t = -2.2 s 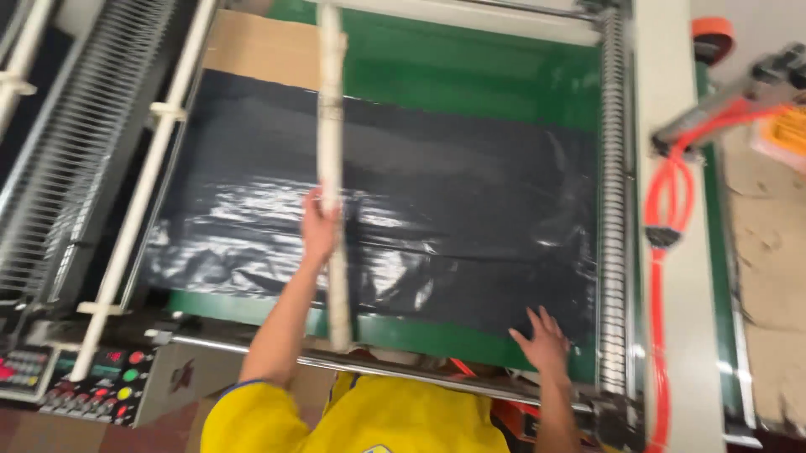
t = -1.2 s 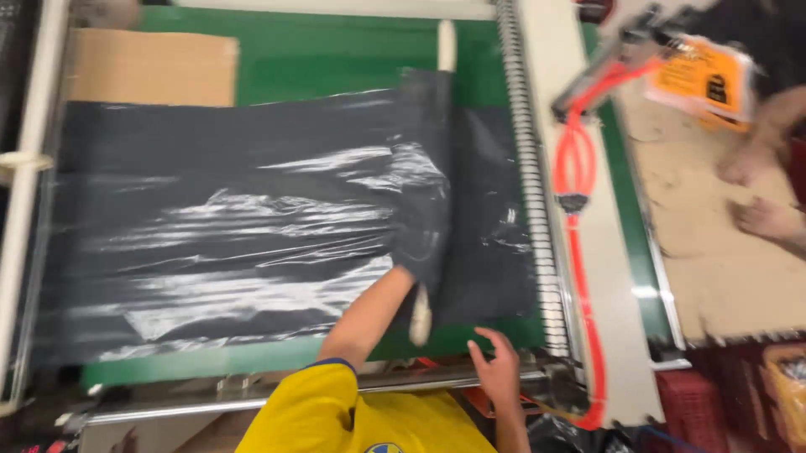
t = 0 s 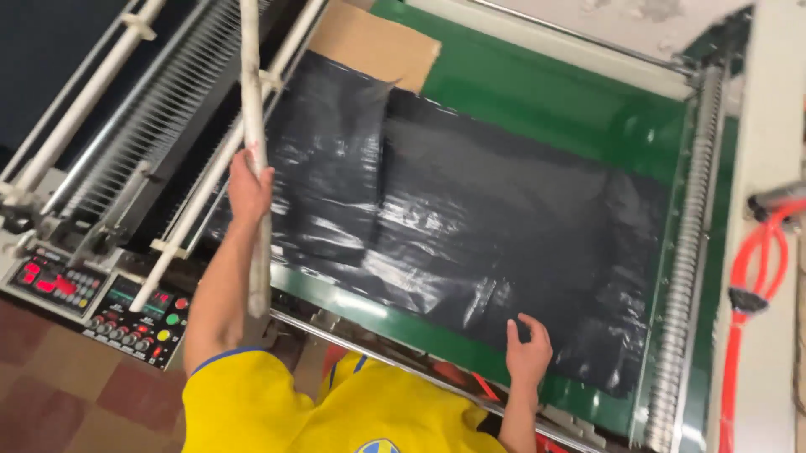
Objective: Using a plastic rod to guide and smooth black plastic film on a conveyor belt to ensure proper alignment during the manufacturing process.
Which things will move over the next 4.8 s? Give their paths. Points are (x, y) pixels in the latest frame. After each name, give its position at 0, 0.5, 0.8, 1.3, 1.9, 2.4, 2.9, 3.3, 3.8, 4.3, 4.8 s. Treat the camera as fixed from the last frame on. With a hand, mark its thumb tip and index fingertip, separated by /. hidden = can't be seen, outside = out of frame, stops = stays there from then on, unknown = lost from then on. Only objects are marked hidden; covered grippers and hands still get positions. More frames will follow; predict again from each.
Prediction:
white plastic-wrapped rod: (256, 141) (601, 225) (611, 255) (307, 168) (351, 158) (518, 257) (362, 215) (234, 172) (208, 165) (488, 238) (513, 246)
black plastic film sheet: (309, 170) (418, 199) (438, 212) (450, 222) stops
black plastic film sheet: hidden hidden hidden hidden hidden hidden hidden hidden (269, 137) (359, 188) (426, 212)
left hand: (273, 170)/(252, 154) (595, 254)/(585, 235) (614, 264)/(603, 247) (317, 190)/(299, 173) (358, 183)/(344, 163) (514, 271)/(509, 254) (369, 234)/(355, 224) (252, 208)/(229, 198) (222, 177)/(197, 168) (466, 276)/(456, 260) (507, 266)/(498, 250)
right hand: (514, 324)/(520, 319) (572, 393)/(571, 386) (583, 400)/(582, 393) (546, 349)/(574, 345) (475, 363)/(479, 354) (632, 395)/(637, 388) outside (484, 392)/(450, 377) outside/(612, 444) outside (609, 382)/(600, 369)

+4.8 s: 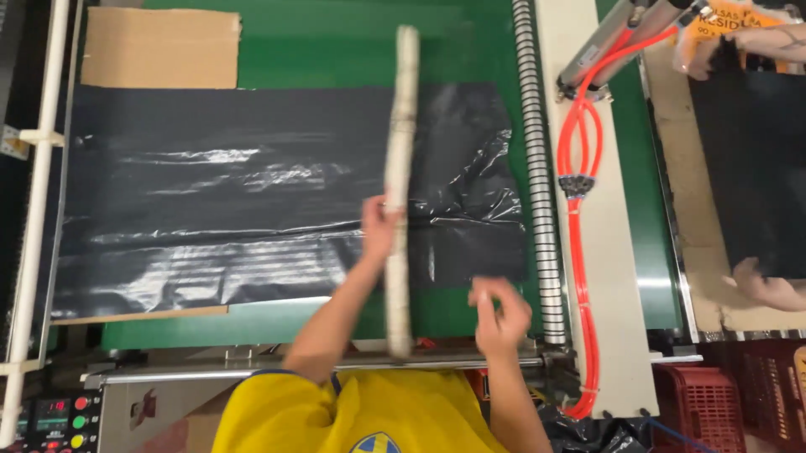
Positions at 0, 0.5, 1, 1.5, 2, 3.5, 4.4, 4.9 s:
white plastic-wrapped rod: (397, 189) (96, 248) (95, 249) (78, 249) (294, 181) (202, 181) (155, 225) (268, 201)
black plastic film sheet: hidden hidden hidden hidden (205, 196) (362, 181) hidden hidden
black plastic film sheet: hidden hidden hidden hidden hidden (166, 200) (282, 194) (282, 194)
left hand: (398, 211)/(385, 199) (139, 274)/(107, 276) (127, 275)/(97, 273) (111, 271)/(73, 271) (300, 209)/(291, 182) (219, 210)/(195, 204) (184, 270)/(152, 264) (282, 258)/(269, 238)
right hand: (481, 291)/(472, 282) (448, 298)/(472, 274) (448, 287)/(455, 277) (435, 303)/(452, 273) (454, 326)/(460, 308) (536, 390)/(558, 388) (512, 380)/(523, 375) (446, 263)/(459, 243)

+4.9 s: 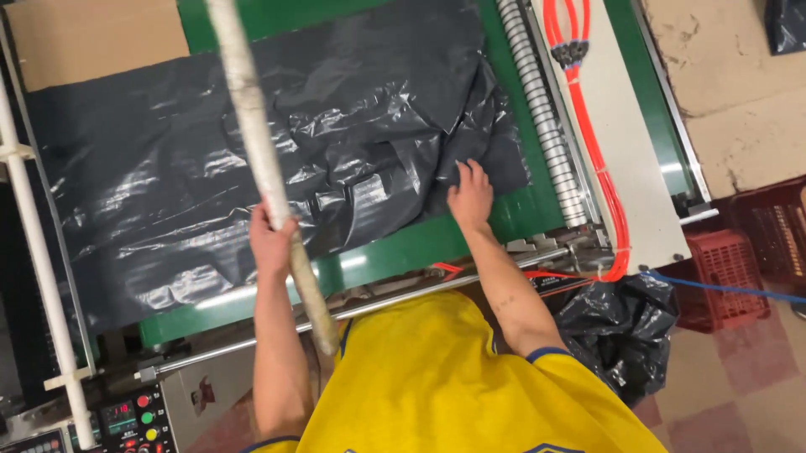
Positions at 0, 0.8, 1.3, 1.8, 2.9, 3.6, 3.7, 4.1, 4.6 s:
white plastic-wrapped rod: (263, 170) (260, 190) (254, 214) (256, 214) (240, 189) (241, 183) (240, 185) (243, 194) (208, 168)
black plastic film sheet: (277, 164) (287, 165) (283, 170) (281, 171) (273, 144) (289, 128) (286, 129) (298, 139) (298, 139)
left hand: (294, 223)/(275, 207) (287, 239)/(275, 231) (272, 229)/(259, 225) (275, 235)/(262, 233) (258, 218)/(252, 215) (264, 223)/(259, 216) (264, 224)/(258, 217) (266, 227)/(259, 218) (239, 211)/(221, 205)
right hand: (456, 192)/(464, 167) (518, 196)/(538, 202) (442, 171)/(446, 160) (511, 195)/(512, 202) (511, 121)/(510, 118) (473, 18)/(464, 27) (464, 15)/(475, 8) (425, 12)/outside (468, 297)/(475, 302)

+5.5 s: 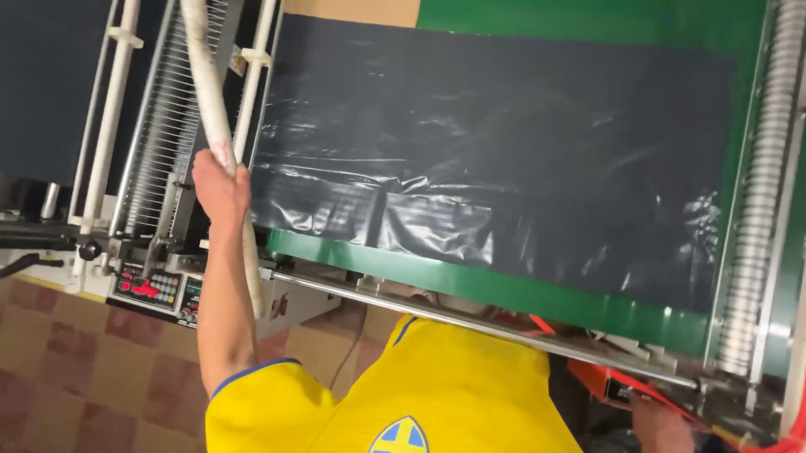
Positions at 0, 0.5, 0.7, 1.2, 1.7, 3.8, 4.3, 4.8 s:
white plastic-wrapped rod: (219, 141) (480, 113) (628, 161) (460, 102) (220, 146) (542, 115) (247, 132) (444, 138)
black plastic film sheet: hidden (414, 141) (439, 141) (466, 169) (466, 169) hidden hidden hidden
left hand: (241, 166)/(224, 161) (484, 148)/(476, 138) (631, 175)/(620, 168) (466, 152)/(447, 138) (247, 173)/(224, 166) (548, 157)/(532, 148) (286, 158)/(268, 157) (456, 144)/(442, 146)
right hand: (645, 387)/(654, 412) (564, 401)/(566, 393) (588, 367)/(587, 367) (572, 313)/(575, 304) (449, 307)/(448, 293) unknown

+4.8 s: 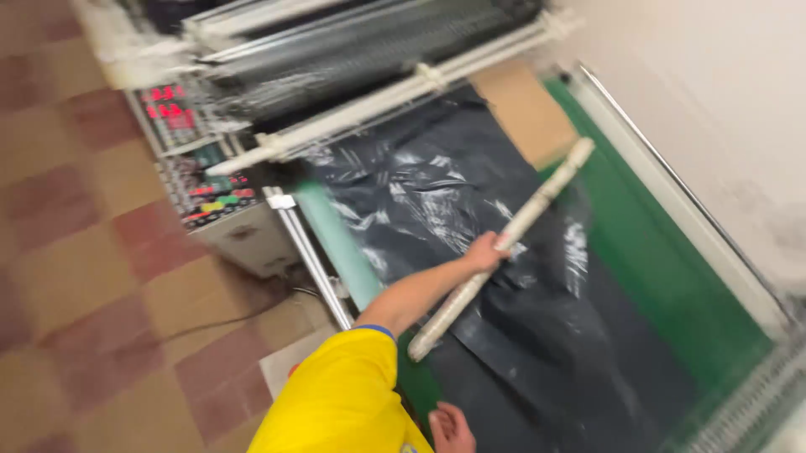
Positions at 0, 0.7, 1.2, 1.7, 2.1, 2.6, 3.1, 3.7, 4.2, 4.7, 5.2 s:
white plastic-wrapped rod: (506, 242) (573, 321) (539, 289) (508, 261) (573, 411) (472, 179) (379, 87) (578, 436) (512, 259) (364, 93) (545, 338)
black plastic film sheet: (466, 239) (557, 305) (557, 305) hidden hidden hidden hidden hidden hidden hidden hidden
black plastic film sheet: hidden hidden hidden (533, 248) (567, 323) (534, 304) (534, 304) hidden hidden hidden hidden
black plastic film sheet: hidden hidden hidden hidden hidden hidden (444, 191) (536, 302) (558, 350) (558, 350) hidden
black plastic film sheet: hidden hidden hidden hidden hidden hidden hidden hidden hidden (408, 156) (515, 247)
left hand: (512, 254)/(499, 245) (548, 318)/(554, 331) (485, 191)/(477, 184) (499, 273)/(493, 262) (565, 421)/(559, 407) (455, 202)/(450, 192) (379, 125)/(363, 108) (558, 452)/(555, 430) (498, 271)/(494, 258) (365, 118)/(353, 99) (536, 359)/(533, 339)
right hand: (432, 409)/(436, 407) outside (416, 377)/(419, 367) (412, 434)/(415, 426) outside (425, 402)/(431, 395) (422, 391)/(430, 384) outside outside (376, 373)/(385, 360) outside

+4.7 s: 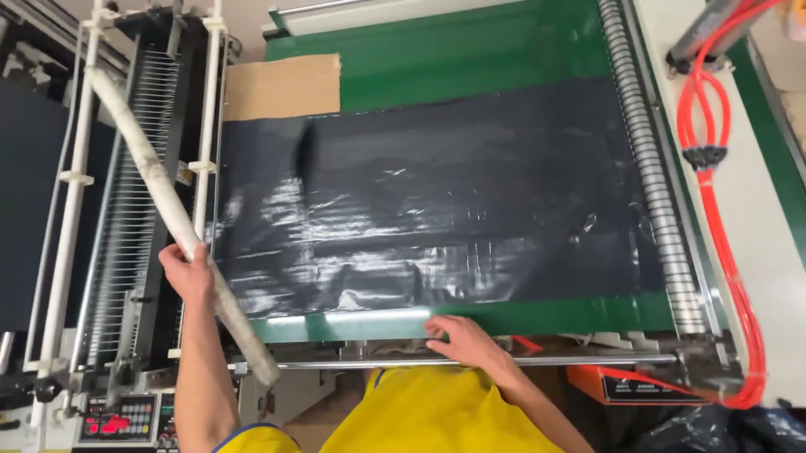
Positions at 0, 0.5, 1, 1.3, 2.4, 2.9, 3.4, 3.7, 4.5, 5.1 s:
white plastic-wrapped rod: (180, 229) (490, 172) (479, 152) (263, 170) (570, 176) (279, 178) (191, 208) (388, 166) (374, 202) (297, 192)
black plastic film sheet: (264, 214) (393, 161) (418, 173) (418, 173) hidden hidden hidden hidden hidden hidden
black plastic film sheet: hidden hidden hidden hidden (376, 202) (400, 192) stops
left hand: (206, 239)/(181, 241) (502, 190)/(486, 182) (478, 179)/(466, 173) (278, 192)/(261, 189) (574, 194)/(558, 189) (303, 213)/(281, 207) (213, 225)/(195, 225) (401, 191)/(385, 183) (382, 217)/(371, 214) (312, 220)/(295, 212)
right hand: (431, 342)/(426, 328) (533, 329)/(538, 318) (536, 303)/(533, 292) (465, 305)/(462, 293) (569, 340)/(570, 331) (533, 287)/(550, 259) (509, 307)/(511, 299) (515, 343)/(513, 342) (517, 329)/(519, 330) (537, 310)/(538, 311)

